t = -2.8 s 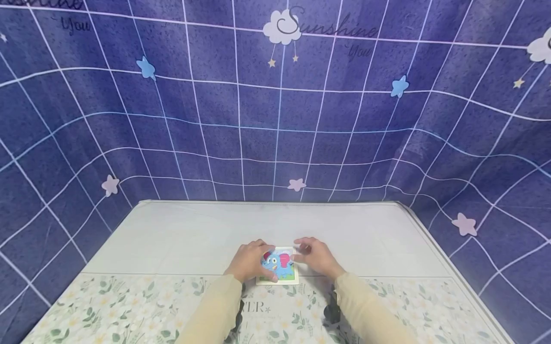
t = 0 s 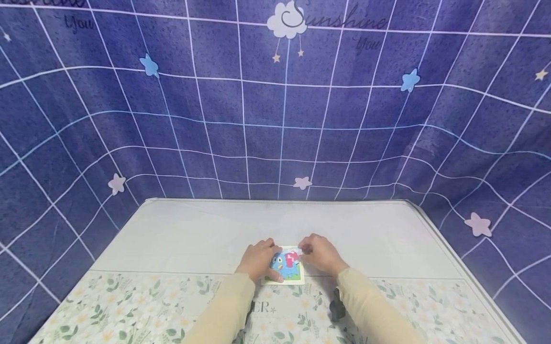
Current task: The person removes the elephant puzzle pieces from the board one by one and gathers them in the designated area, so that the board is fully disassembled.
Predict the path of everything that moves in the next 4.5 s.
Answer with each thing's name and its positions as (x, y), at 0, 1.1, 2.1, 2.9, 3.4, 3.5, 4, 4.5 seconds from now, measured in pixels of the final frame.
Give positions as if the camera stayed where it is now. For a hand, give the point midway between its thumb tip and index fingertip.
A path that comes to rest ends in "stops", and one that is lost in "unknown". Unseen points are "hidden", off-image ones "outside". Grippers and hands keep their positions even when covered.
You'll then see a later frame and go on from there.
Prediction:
pink and white puzzle piece: (294, 255) (304, 250) (320, 248) (320, 250) (318, 249) (318, 249) hidden hidden
right hand: (293, 254) (301, 249) (318, 247) (317, 249) (315, 248) (314, 246) (305, 245) (295, 254)

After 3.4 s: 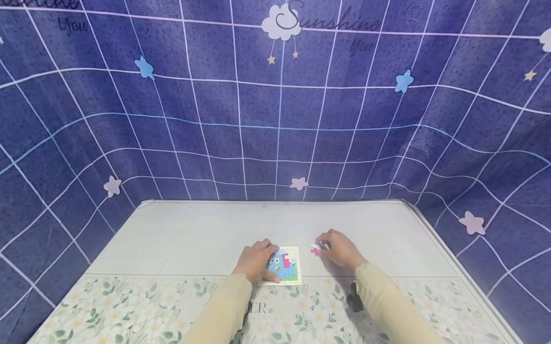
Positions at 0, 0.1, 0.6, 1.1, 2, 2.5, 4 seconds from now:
right hand: (312, 248) (311, 247) (302, 245) (292, 255) (287, 265) stops

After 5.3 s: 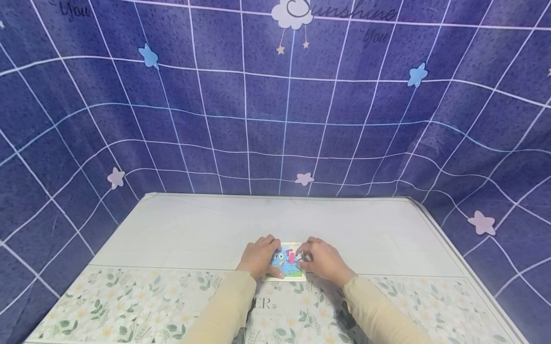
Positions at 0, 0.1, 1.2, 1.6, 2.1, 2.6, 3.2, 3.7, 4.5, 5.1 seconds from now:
pink and blue puzzle piece: (294, 258) (295, 258) (296, 256) (296, 255) (298, 256) (300, 253) (315, 243) (334, 240) (341, 246) (340, 247)
right hand: (291, 260) (291, 260) (293, 260) (293, 256) (295, 257) (299, 254) (314, 243) (333, 240) (339, 247) (337, 246)

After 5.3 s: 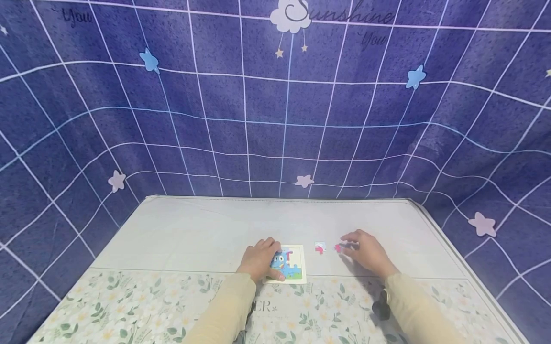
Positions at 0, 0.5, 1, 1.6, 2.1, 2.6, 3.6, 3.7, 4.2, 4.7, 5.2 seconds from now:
right hand: (336, 246) (322, 245) (307, 253) (293, 265) (290, 271) (290, 272) (294, 272) (294, 273) (297, 274) (296, 269) (298, 270)

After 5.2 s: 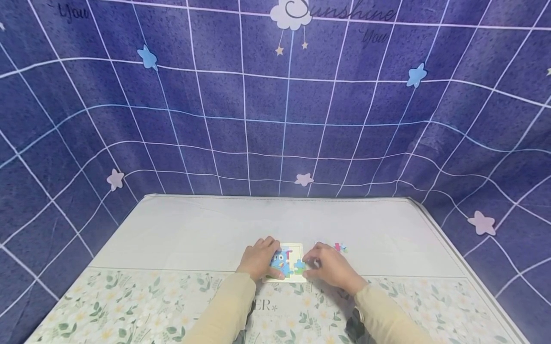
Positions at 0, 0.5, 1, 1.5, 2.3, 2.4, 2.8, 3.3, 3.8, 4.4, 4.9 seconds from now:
blue and green puzzle piece: (300, 267) (303, 262) (317, 248) (339, 241) (360, 244) stops
right hand: (297, 269) (301, 263) (315, 250) (337, 243) (360, 246) (360, 247) (359, 250) (353, 248) (336, 247) (309, 249) (292, 252)

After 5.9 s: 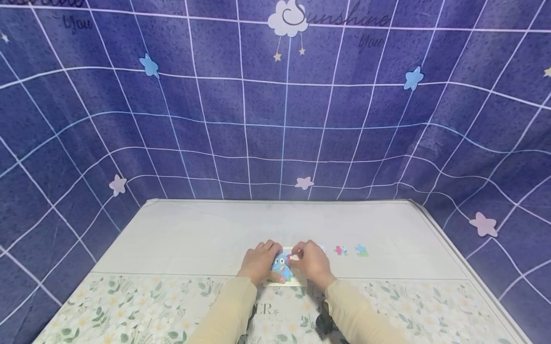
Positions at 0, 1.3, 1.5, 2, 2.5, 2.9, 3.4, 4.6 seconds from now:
light blue puzzle piece with purple edge: (287, 254) (285, 253) (285, 253) (285, 253) (286, 253) (285, 252) (287, 253) (298, 249)
right hand: (285, 258) (285, 258) (285, 258) (283, 256) (282, 254) (282, 253) (285, 254) (296, 249)

